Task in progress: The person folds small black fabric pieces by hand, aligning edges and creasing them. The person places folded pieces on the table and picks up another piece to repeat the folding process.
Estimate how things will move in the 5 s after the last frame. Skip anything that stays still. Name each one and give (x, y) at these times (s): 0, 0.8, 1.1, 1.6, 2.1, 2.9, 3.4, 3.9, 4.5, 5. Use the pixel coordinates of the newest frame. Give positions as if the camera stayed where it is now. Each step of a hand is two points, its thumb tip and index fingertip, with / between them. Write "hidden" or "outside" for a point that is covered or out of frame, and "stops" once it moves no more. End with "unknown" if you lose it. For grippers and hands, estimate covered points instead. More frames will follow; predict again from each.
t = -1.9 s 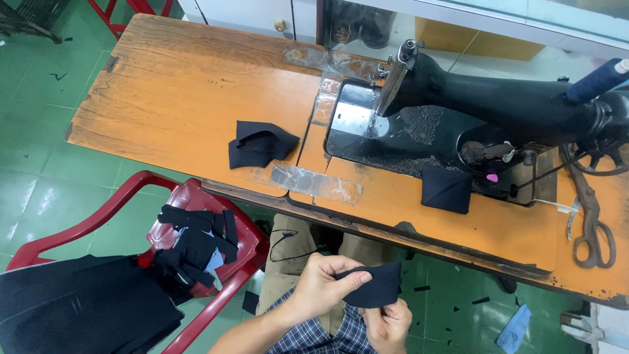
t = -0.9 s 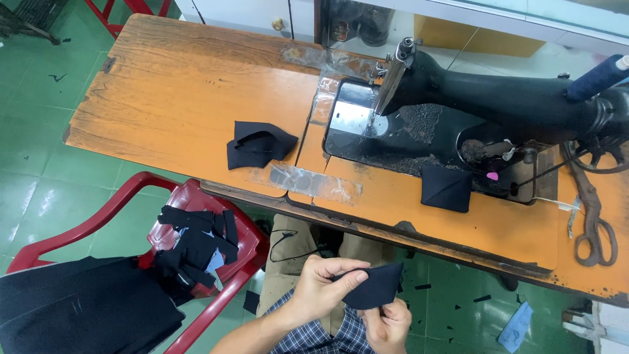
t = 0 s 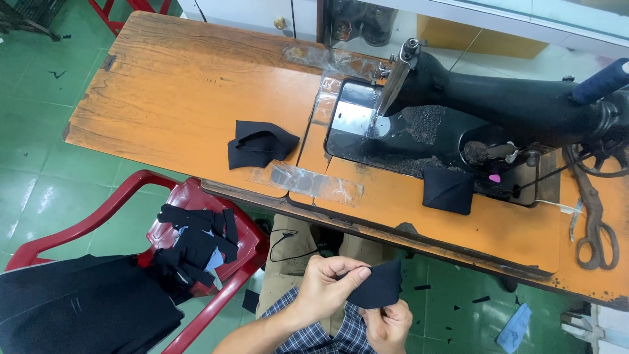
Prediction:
right hand: (366, 297)/(360, 311) (364, 295)/(360, 310) (364, 295)/(359, 307) (371, 300)/(377, 322) (366, 295)/(360, 308) (364, 298)/(359, 305) (364, 298)/(361, 308) (362, 299)/(358, 303) (360, 301)/(359, 303) (363, 297)/(362, 314)

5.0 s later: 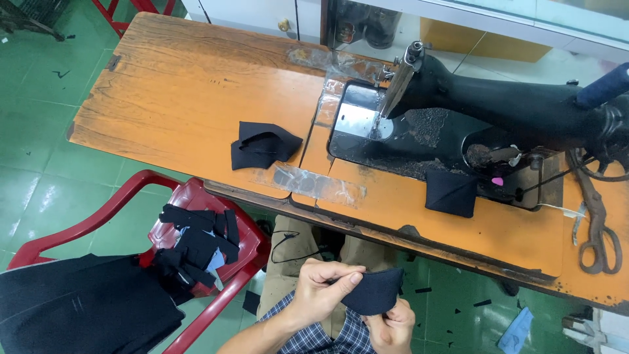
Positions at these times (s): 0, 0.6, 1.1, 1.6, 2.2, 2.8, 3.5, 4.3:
small black fabric piece: (374, 291) (374, 295) (372, 292) (364, 285) (355, 271) (358, 293) (357, 300) (356, 302)
thin wooden stick: hidden hidden hidden hidden (371, 300) (388, 301) hidden hidden
left hand: (360, 277)/(364, 271) (359, 275)/(365, 274) (358, 273)/(364, 269) (347, 269)/(354, 263) (337, 257)/(343, 250) (347, 280)/(357, 261) (357, 277)/(368, 273) (364, 280)/(371, 273)
right hand: (365, 300)/(364, 316) (376, 311)/(377, 325) (369, 306)/(372, 323) (357, 299)/(365, 316) (356, 288)/(361, 305) (376, 289)/(375, 288) (370, 294)/(363, 290) (371, 297)/(363, 290)

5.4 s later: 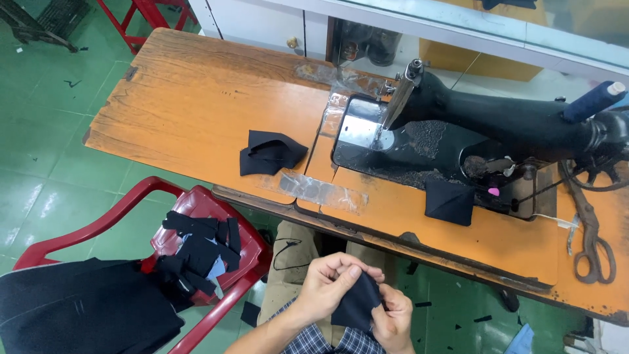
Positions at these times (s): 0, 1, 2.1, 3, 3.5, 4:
left hand: (360, 268)/(370, 271) (368, 282)/(374, 273) (362, 279)/(372, 277) (359, 276)/(371, 280) (360, 280)/(370, 282) (356, 280)/(367, 281)

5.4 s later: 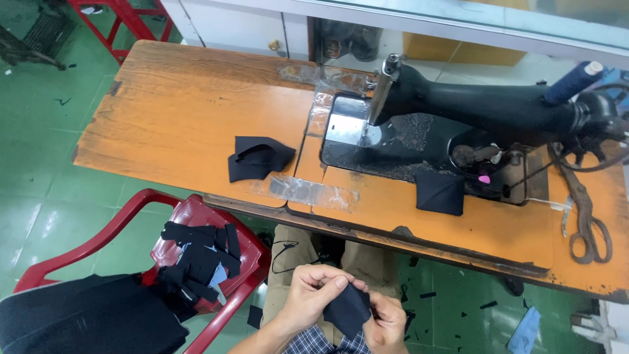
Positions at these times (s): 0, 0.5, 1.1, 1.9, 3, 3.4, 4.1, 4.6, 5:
small black fabric piece: (347, 309) (347, 305) (349, 306) (353, 307) (338, 304) (338, 298) (337, 299) (293, 268) (316, 283)
left hand: (347, 279)/(356, 281) (343, 281)/(352, 280) (341, 282)/(348, 278) (346, 283)/(353, 278) (331, 275)/(338, 277) (331, 275)/(339, 270) (331, 273)/(338, 272) (280, 246)/(286, 238) (313, 258)/(314, 255)
right hand: (360, 306)/(354, 300) (358, 304)/(349, 303) (362, 305)/(357, 310) (366, 303)/(364, 318) (357, 301)/(347, 303) (354, 313)/(345, 298) (352, 306)/(347, 304) (391, 203)/(388, 191) (338, 266)/(336, 237)

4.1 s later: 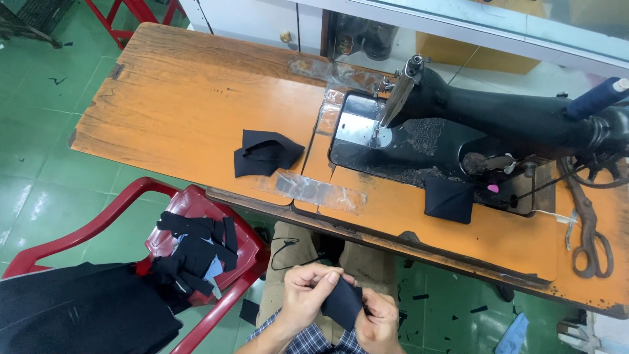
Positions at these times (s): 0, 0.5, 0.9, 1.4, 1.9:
small black fabric piece: (342, 302) (298, 269) (322, 285) (331, 265) (336, 267)
left hand: (338, 275)/(345, 275) (286, 245)/(292, 237) (319, 259)/(320, 256) (328, 263)/(333, 258) (334, 272)/(337, 263)
right hand: (358, 310)/(350, 306) (398, 206)/(396, 194) (347, 269)/(343, 239) (353, 282)/(358, 267) (349, 292)/(355, 289)

